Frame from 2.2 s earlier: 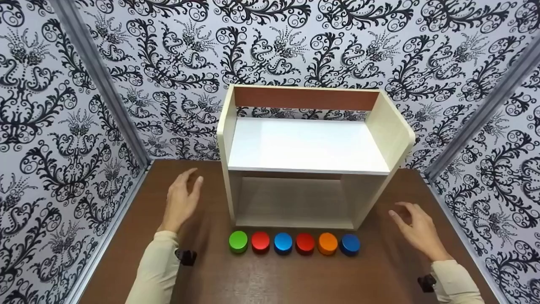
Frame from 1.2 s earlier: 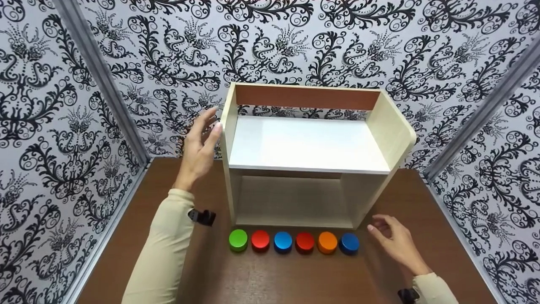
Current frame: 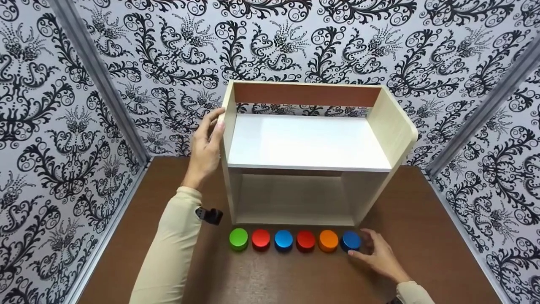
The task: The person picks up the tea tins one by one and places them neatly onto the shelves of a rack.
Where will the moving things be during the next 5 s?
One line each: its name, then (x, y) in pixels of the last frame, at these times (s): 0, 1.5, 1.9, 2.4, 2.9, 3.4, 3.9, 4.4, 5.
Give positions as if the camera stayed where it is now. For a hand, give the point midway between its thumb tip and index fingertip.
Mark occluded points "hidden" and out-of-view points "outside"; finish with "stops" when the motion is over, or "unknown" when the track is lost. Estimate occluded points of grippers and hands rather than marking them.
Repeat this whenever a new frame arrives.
dark blue tea tin: (351, 241) (353, 240) (355, 231) (337, 218) (314, 205) (293, 190) (280, 171) (273, 153) (266, 142)
right hand: (357, 243) (350, 242) (351, 233) (333, 222) (309, 210) (288, 196) (276, 177) (268, 158) (263, 146)

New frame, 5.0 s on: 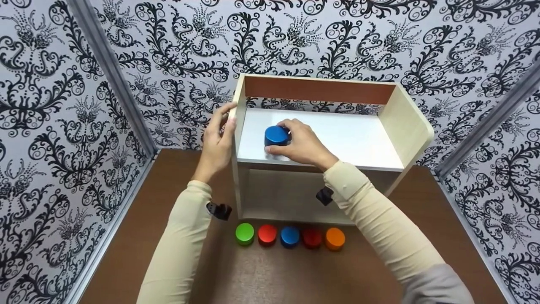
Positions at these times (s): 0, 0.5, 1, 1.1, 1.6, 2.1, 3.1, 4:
right hand: (273, 141) (269, 141) (269, 140) (269, 140) (279, 141) (293, 146) (314, 199) (328, 230)

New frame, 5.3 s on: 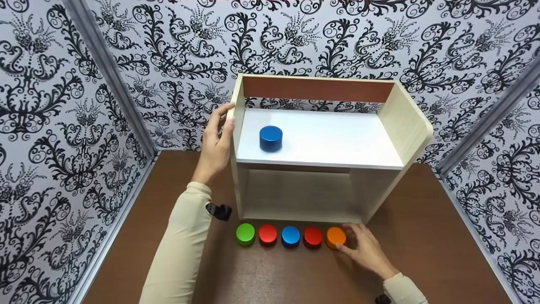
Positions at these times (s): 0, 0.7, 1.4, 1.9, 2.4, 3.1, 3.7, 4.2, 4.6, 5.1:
orange tea tin: (335, 238) (335, 238) (335, 237) (334, 237) (334, 235) (336, 229) (332, 221) (325, 210) (323, 195) (324, 169)
right hand: (340, 238) (338, 241) (331, 239) (331, 240) (331, 237) (330, 231) (323, 223) (317, 212) (314, 198) (315, 172)

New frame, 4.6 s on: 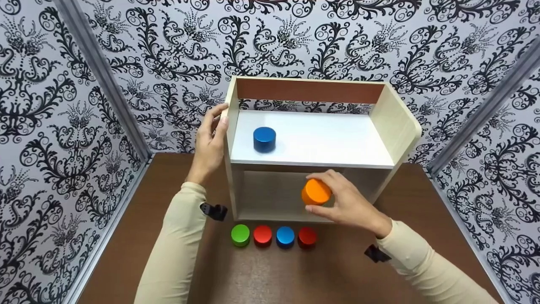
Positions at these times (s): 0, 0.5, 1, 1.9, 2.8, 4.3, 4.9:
orange tea tin: (316, 193) (316, 168) (315, 143) (309, 138) stops
right hand: (308, 197) (308, 171) (308, 146) (304, 141) (313, 140) (335, 176) (337, 194)

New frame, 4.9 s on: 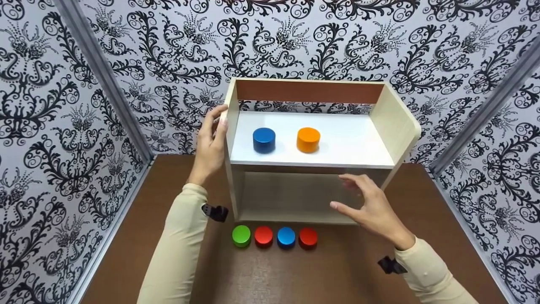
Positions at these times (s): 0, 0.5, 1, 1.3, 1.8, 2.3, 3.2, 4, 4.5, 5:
red tea tin: (308, 238) (308, 238) (308, 238) (308, 238) (308, 238) (308, 238) (308, 238) (309, 237) (315, 235) (320, 226)
right hand: (337, 194) (337, 211) (334, 226) (328, 233) (319, 237) (311, 239) (307, 240) (306, 241) (312, 237) (315, 230)

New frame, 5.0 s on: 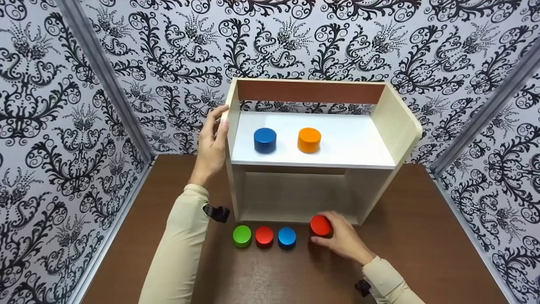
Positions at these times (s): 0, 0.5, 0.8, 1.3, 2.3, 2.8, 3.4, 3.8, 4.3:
red tea tin: (321, 226) (320, 220) (322, 218) (328, 208) (348, 166) (355, 144) stops
right hand: (316, 230) (315, 225) (315, 223) (321, 211) (341, 168) (348, 147) (351, 143) stops

